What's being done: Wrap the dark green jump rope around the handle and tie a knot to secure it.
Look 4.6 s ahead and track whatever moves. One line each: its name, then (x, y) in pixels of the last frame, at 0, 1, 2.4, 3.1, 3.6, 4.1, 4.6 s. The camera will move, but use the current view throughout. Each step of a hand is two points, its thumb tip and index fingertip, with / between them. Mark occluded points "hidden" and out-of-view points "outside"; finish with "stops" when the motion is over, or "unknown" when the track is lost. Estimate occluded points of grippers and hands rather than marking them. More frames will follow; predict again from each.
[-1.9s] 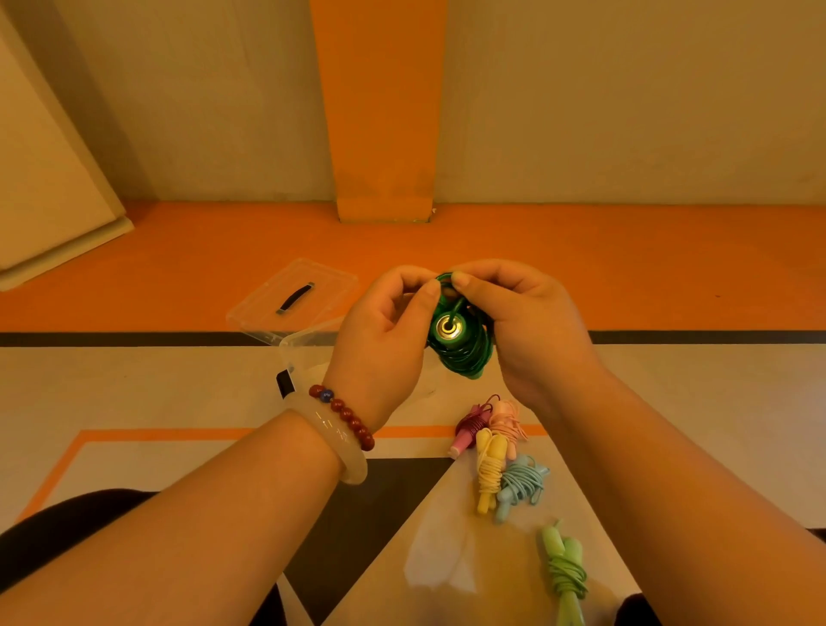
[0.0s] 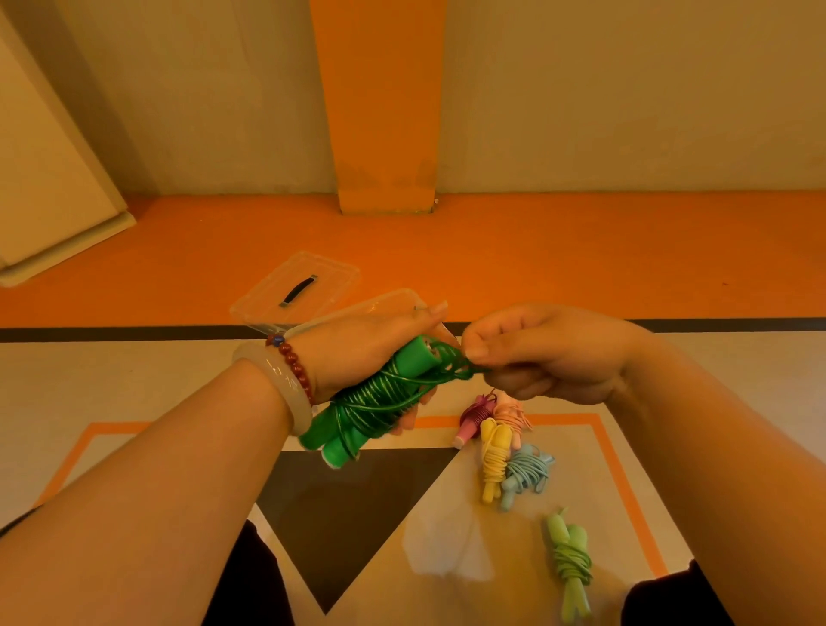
dark green jump rope: (385, 400) (433, 339) (405, 349) (419, 361) (418, 369) (421, 373) (424, 376)
left hand: (426, 252)/(454, 306) (472, 333)/(465, 323) (437, 292)/(442, 317) (494, 305)/(460, 328) (501, 308)/(454, 341) unknown
right hand: (458, 360)/(490, 369) (472, 306)/(509, 315) (445, 311)/(452, 317) (475, 264)/(502, 328) (461, 276)/(495, 332) unknown

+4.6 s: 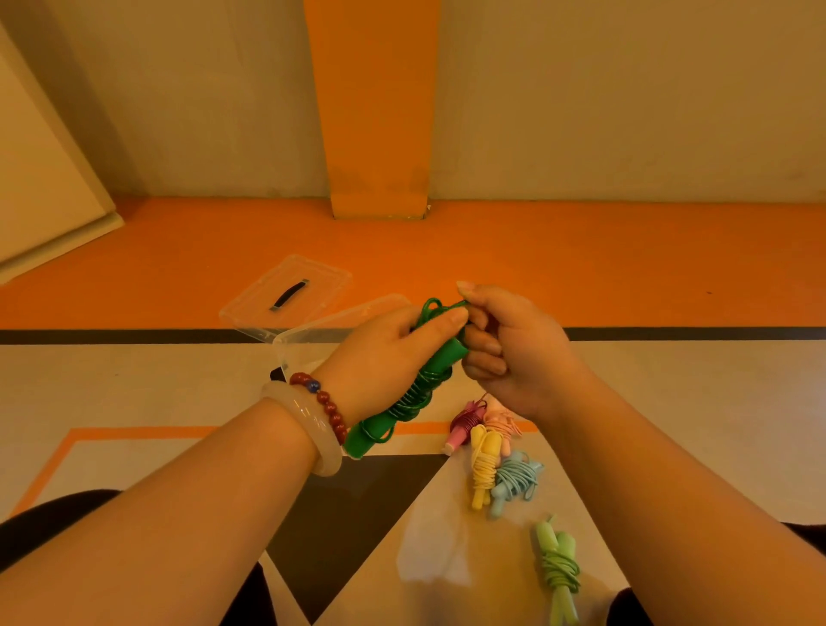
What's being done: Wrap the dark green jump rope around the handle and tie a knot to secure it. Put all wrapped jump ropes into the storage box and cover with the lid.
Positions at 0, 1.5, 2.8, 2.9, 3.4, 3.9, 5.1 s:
dark green jump rope: (413, 385) (454, 402) (403, 364) (402, 363) (409, 365) (421, 406) (405, 416)
clear plastic storage box: (338, 341) (338, 341) (349, 322) (350, 320) (361, 342) (343, 413) (353, 391)
left hand: (469, 302)/(453, 335) (390, 404)/(386, 374) (369, 393)/(364, 390) (369, 394)/(368, 395) (380, 428)/(384, 425) (360, 485)/(364, 475) (365, 402)/(368, 395)
right hand: (459, 285)/(479, 320) (448, 429)/(460, 374) (401, 386)/(406, 344) (402, 385)/(405, 343) (414, 384)/(408, 344) (432, 425)/(417, 381) (422, 432)/(400, 398)

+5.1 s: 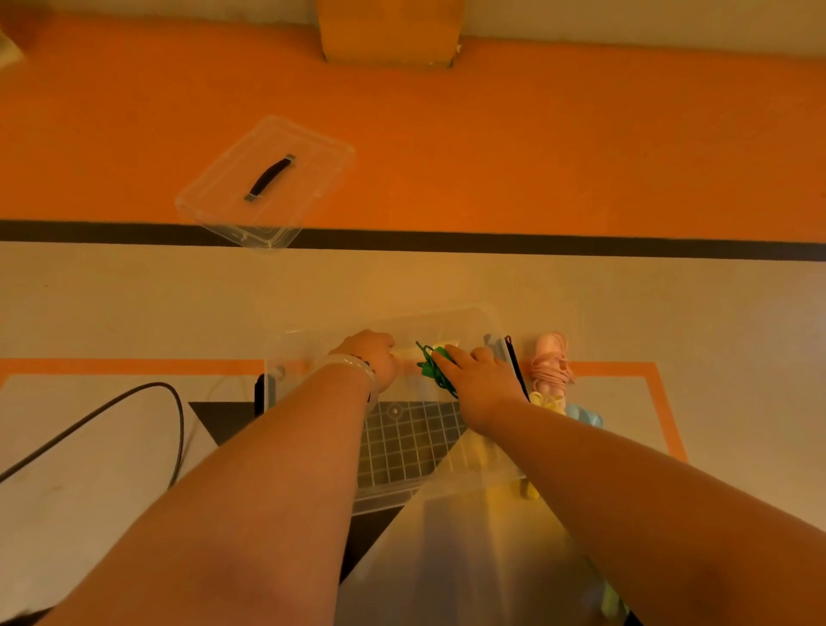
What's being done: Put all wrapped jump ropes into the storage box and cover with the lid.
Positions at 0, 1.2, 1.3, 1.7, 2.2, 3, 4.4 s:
dark green jump rope: (440, 368) (465, 339) (465, 340) (472, 343) (497, 364) (487, 358) (487, 358)
clear plastic storage box: (394, 407) (422, 406) (421, 401) (422, 398) (426, 391) (424, 390) (402, 377)
yellow jump rope: (545, 410) (545, 410) (545, 410) (545, 410) (545, 410) (545, 410) (558, 436)
left hand: (386, 352)/(388, 337) (394, 335)/(416, 291) (397, 328)/(419, 287) (404, 318)/(426, 283) (442, 350)/(457, 308) (450, 350)/(469, 305) (433, 349)/(439, 299)
right hand: (463, 390)/(433, 343) (483, 374)/(453, 332) (485, 371)/(456, 330) (486, 368)/(464, 329) (505, 398)/(492, 356) (562, 413)/(570, 388) (553, 408)/(569, 383)

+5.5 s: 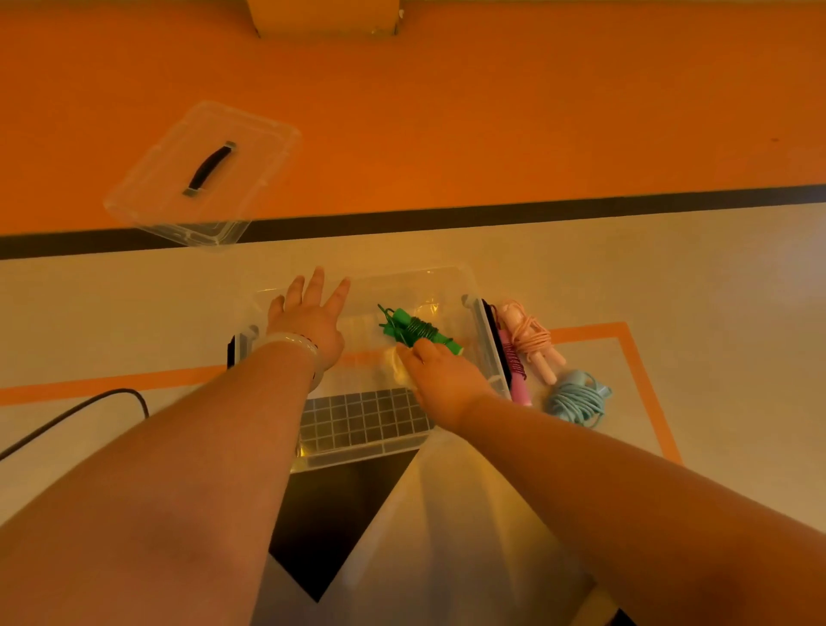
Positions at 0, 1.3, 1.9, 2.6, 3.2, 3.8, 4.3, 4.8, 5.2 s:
dark green jump rope: (419, 332) (414, 305) (434, 311) (420, 301) (420, 305) (433, 309) (443, 311) stops
clear plastic storage box: (368, 365) (384, 360) (398, 356) stops
yellow jump rope: (405, 369) (417, 352) (426, 360) (422, 361) (419, 360) (421, 358) (430, 343) stops
left hand: (334, 327)/(343, 273) (357, 309)/(362, 261) (370, 295)/(389, 258) (376, 294)/(393, 254) (386, 318)/(398, 269) (358, 307)/(368, 256) (357, 309)/(368, 256) (357, 311)/(369, 259) (354, 316)/(372, 262)
right hand: (424, 386)/(399, 342) (441, 363)/(398, 327) (449, 376)/(422, 324) (448, 355)/(425, 306) (450, 360)/(421, 320) (428, 334)/(434, 301) (440, 350)/(435, 324) (446, 349)/(437, 336) (449, 352)/(436, 332)

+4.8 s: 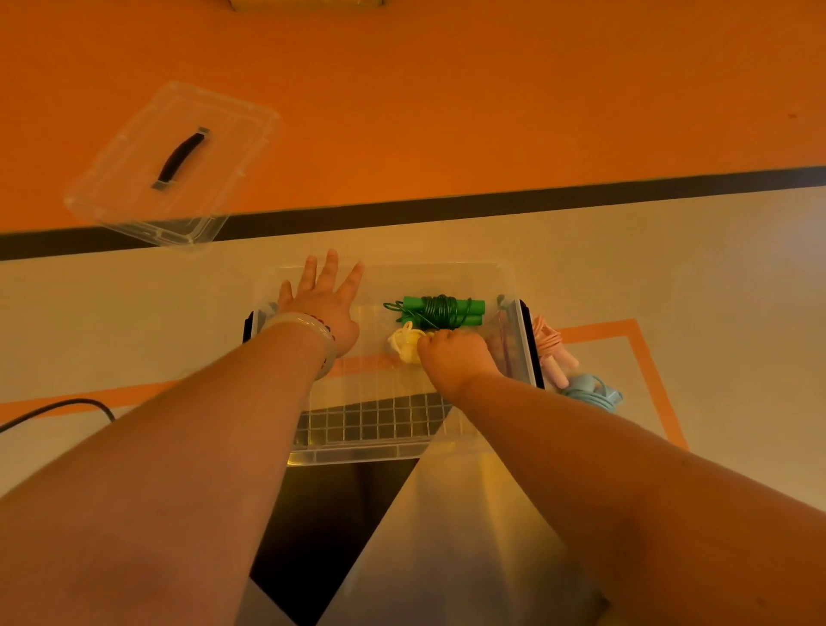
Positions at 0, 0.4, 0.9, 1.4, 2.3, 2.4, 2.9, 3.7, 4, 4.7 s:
yellow jump rope: (418, 345) (422, 348) (446, 371) stops
light blue jump rope: (591, 392) (591, 392) (591, 392) (588, 411) (594, 408) (595, 407) (588, 319) (427, 404) (424, 392) (430, 423)
left hand: (345, 318)/(356, 259) (342, 324)/(360, 263) (389, 362)/(399, 299) (388, 360)/(405, 303) (385, 353)/(397, 294) (383, 352)/(392, 294) (368, 330)/(383, 265) (345, 322)/(361, 260) (353, 317)/(362, 257) (382, 350)/(384, 282)
right hand: (444, 357)/(434, 342) (447, 361)/(434, 338) (473, 387)/(474, 372) (577, 415)/(585, 382) (564, 436)/(590, 376) (565, 450)/(593, 378) (561, 349)/(579, 287) (471, 411)/(413, 395) (468, 406)/(412, 387) (480, 389)/(462, 355)

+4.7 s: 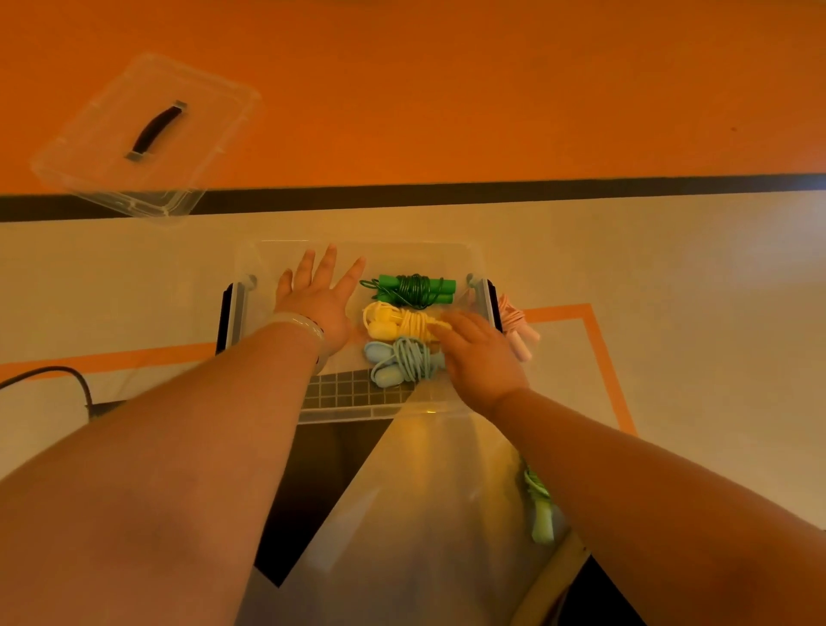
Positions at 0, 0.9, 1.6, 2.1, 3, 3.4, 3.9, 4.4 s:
clear plastic storage box: (361, 332) (361, 332) (361, 332) (369, 332) (399, 357) stops
light green jump rope: (539, 497) (548, 456) (442, 309) (360, 334) (316, 313) (322, 324) (384, 312) (384, 312)
pale pink jump rope: (516, 325) (516, 325) (516, 325) (516, 325) (516, 325) (516, 325) (516, 325) (534, 314)
left hand: (356, 318)/(359, 254) (375, 339)/(393, 284) (362, 321)/(366, 265) (233, 338)/(262, 271) (276, 361)/(296, 294) (291, 346)/(289, 289) (287, 335)/(305, 274) (282, 337)/(307, 280)
right hand: (446, 356)/(430, 325) (534, 475)/(543, 420) (431, 343)/(424, 279) (376, 366)/(361, 297) (357, 328)/(307, 296) (366, 337)/(328, 295) (541, 305)/(539, 276) (548, 343)/(554, 319)

